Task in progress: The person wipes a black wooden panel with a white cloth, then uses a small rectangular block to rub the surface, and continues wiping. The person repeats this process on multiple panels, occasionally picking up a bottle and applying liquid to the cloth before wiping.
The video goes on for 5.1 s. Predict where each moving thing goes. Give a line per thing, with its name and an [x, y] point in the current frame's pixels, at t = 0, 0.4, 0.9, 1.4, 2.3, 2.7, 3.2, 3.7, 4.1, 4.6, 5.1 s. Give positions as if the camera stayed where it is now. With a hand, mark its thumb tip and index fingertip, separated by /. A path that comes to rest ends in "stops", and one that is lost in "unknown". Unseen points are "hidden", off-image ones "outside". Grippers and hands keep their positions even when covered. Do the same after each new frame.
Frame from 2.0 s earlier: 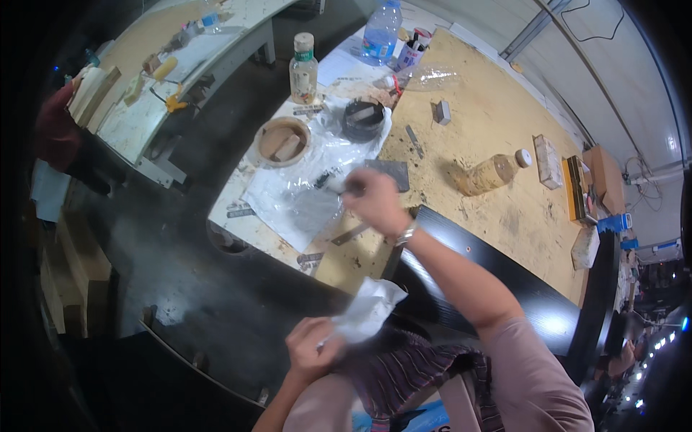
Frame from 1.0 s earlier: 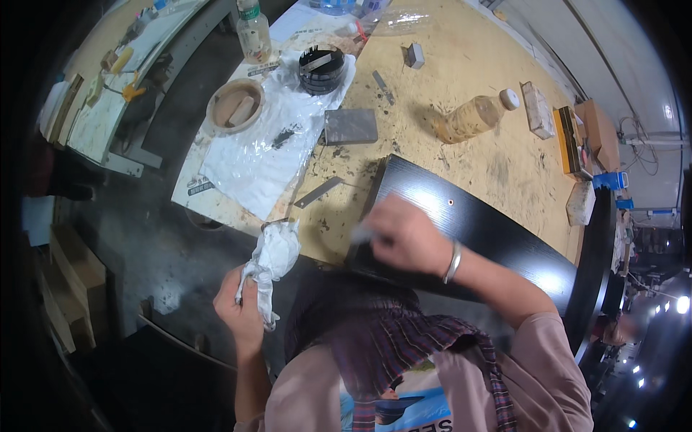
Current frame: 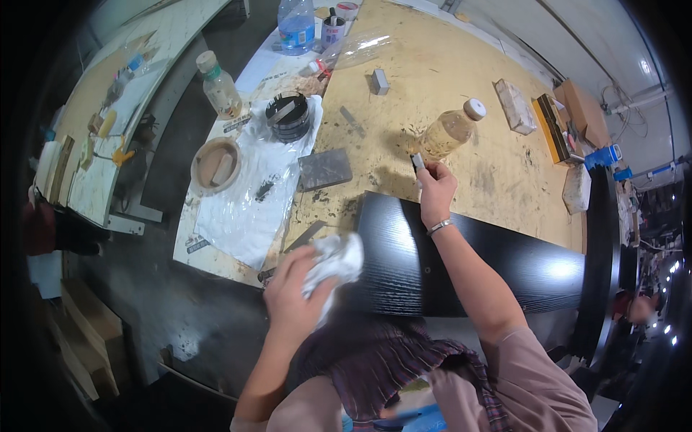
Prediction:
white cloth: [335, 264] [359, 170] [382, 260] [350, 293] [443, 270] [416, 278] [462, 242] [462, 242] [460, 242] [457, 231] [457, 233]
small rectangular sanding block: [417, 164] [412, 165] [409, 164] [366, 180] [429, 185] [417, 239] [343, 199] [351, 197] [345, 186] [354, 191] [349, 197]
left hand: [328, 276]/[315, 259] [356, 154]/[347, 143] [362, 267]/[379, 253] [399, 299]/[409, 293] [437, 258]/[430, 247] [390, 233]/[394, 231] [334, 210]/[336, 191] [337, 207]/[340, 190] [336, 198]/[339, 181] [341, 200]/[345, 183] [336, 207]/[340, 191]
right hand: [415, 167]/[415, 167] [412, 170]/[415, 168] [410, 169]/[412, 163] [380, 182]/[368, 177] [434, 193]/[428, 168] [421, 250]/[407, 228] [454, 258]/[465, 243] [458, 253]/[469, 240] [458, 253]/[468, 241] [451, 234]/[464, 211] [451, 235]/[465, 215]

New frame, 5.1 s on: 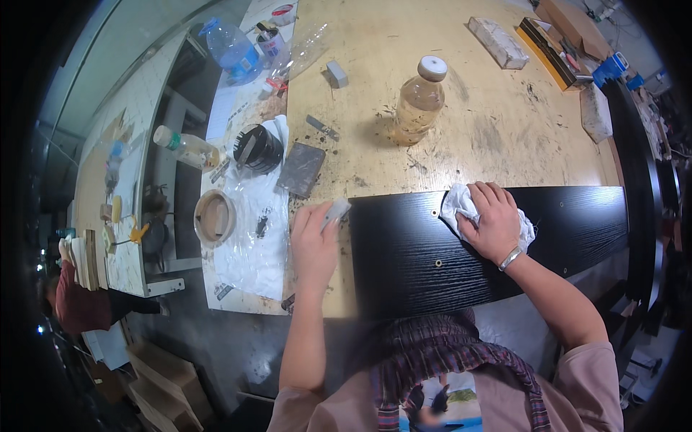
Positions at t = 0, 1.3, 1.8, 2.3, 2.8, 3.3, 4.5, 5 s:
small rectangular sanding block: [336, 212] [331, 217] [298, 204] [353, 169] stops
flat metal scraper blade: [313, 256] [313, 256] [313, 256] [313, 256] [320, 254] [338, 204] [339, 206] [341, 214]
left hand: [330, 223]/[329, 206] [329, 227]/[328, 210] [291, 213]/[292, 209] [308, 210]/[305, 203] [316, 265]/[310, 256] [329, 213]/[331, 207] [326, 216]/[331, 207] [328, 220]/[334, 216]

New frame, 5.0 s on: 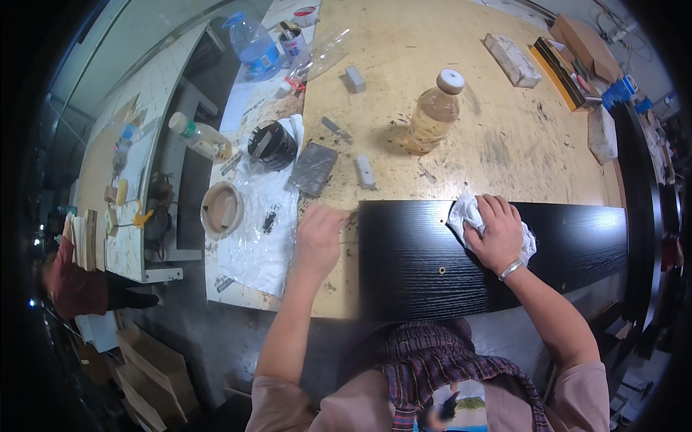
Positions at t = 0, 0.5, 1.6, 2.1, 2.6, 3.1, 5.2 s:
white cloth: [470, 220] [470, 220] [475, 220] [431, 253] [436, 250] [426, 266] [333, 288]
white-capped bottle of yellow liquid: [435, 116] [435, 116] [435, 116] [435, 116] [435, 116] [423, 130] [455, 138]
flat metal scraper blade: [350, 215] [352, 225] [326, 225] stops
left hand: [337, 220]/[343, 216] [340, 234]/[347, 228] [384, 257]/[388, 241] [396, 261]/[405, 257] [414, 260]/[411, 235] [409, 277]/[404, 258] [374, 261]/[354, 230]
right hand: [470, 224]/[480, 197] [468, 223]/[479, 198] [472, 217]/[479, 202] [450, 232]/[461, 234] [453, 160]/[459, 135] [400, 126]/[403, 113] [454, 180]/[464, 162]

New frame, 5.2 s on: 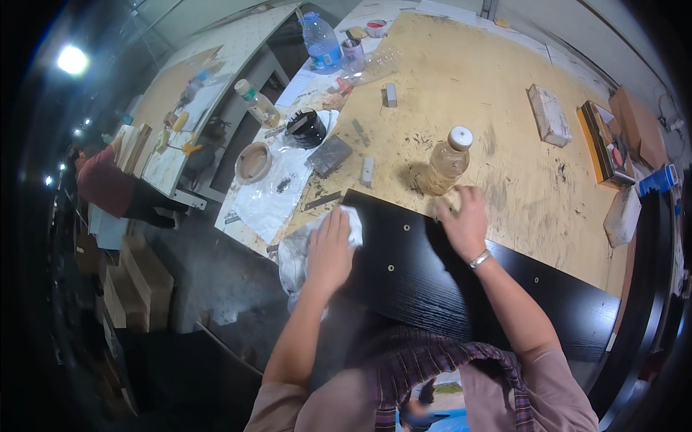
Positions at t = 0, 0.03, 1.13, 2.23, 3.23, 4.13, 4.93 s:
white cloth: [306, 251] [308, 249] [315, 255] [332, 242] [348, 225] [280, 252] [278, 279]
left hand: [348, 244]/[341, 213] [348, 238]/[340, 206] [329, 271]/[334, 238] [332, 254]/[336, 224] [364, 233]/[376, 206] [261, 198]/[262, 185] [242, 256]/[254, 247]
right hand: [437, 202]/[455, 192] [430, 208]/[446, 202] [422, 217]/[432, 229] [421, 214]/[433, 229] [422, 217]/[433, 229] [418, 216]/[430, 230] [425, 213]/[433, 221]

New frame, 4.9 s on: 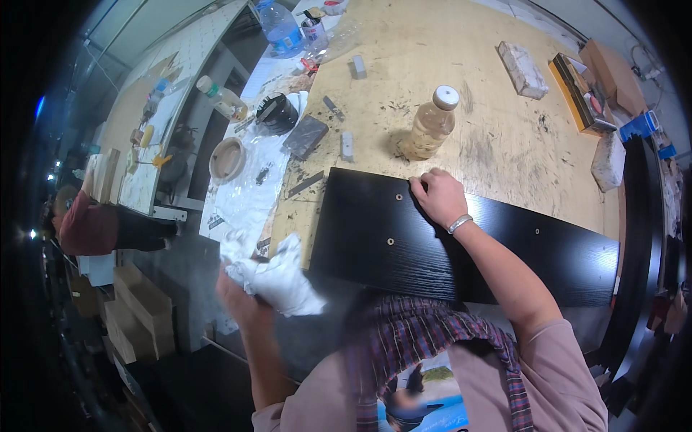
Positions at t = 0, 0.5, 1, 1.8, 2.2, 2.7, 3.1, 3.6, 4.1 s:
white cloth: [275, 275] [434, 258] [433, 254] [401, 220] [530, 239] [569, 239] [603, 240] [535, 244] [496, 257]
left hand: [233, 259]/[243, 247] [404, 267]/[404, 252] [394, 267]/[400, 257] [378, 253]/[386, 246] [370, 246]/[376, 241] [348, 241]/[347, 237] [355, 242]/[357, 238] [514, 244]/[515, 229] [472, 249]/[473, 231]
right hand: [413, 178]/[422, 186] [485, 240]/[480, 223] [461, 276]/[464, 259] [396, 232]/[409, 217] [546, 224]/[546, 216] [562, 230]/[564, 227] [618, 236]/[613, 230] [585, 227]/[554, 209] [526, 265]/[522, 230]

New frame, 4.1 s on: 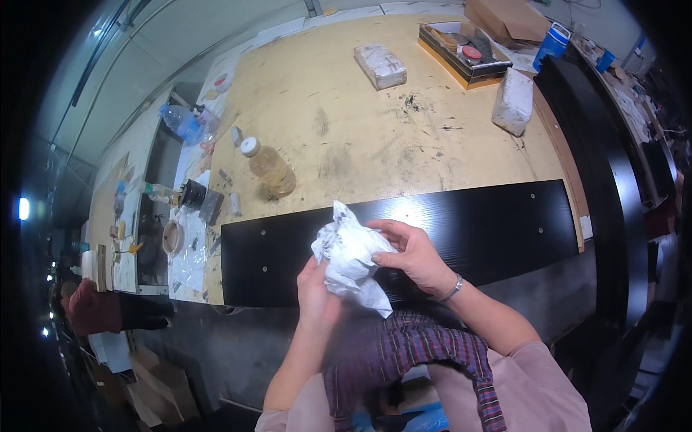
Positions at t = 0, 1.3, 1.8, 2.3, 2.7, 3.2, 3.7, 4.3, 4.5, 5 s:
white cloth: [350, 257] [319, 288] [291, 307] [300, 292] [277, 309] [247, 291] [260, 287] [266, 288] [232, 291] [241, 284]
white-capped bottle of yellow liquid: [270, 170] [270, 170] [270, 170] [270, 170] [270, 170] [255, 184] [263, 212] [272, 205] [266, 179] [285, 165]
left hand: [327, 256]/[332, 240] [279, 285]/[289, 279] [253, 280]/[266, 272] [285, 296]/[264, 262] [248, 307]/[255, 297] [232, 282]/[236, 268] [241, 265]/[252, 254] [246, 270]/[257, 259] [204, 281]/[215, 270] [217, 256]/[219, 247]
right hand: [374, 256]/[369, 222] [314, 242]/[311, 231] [317, 288]/[287, 254] [280, 269]/[299, 278] [294, 197]/[303, 179] [261, 199]/[251, 169] [266, 221]/[246, 218] [271, 216]/[251, 210] [265, 192]/[258, 165] [304, 189]/[316, 173]

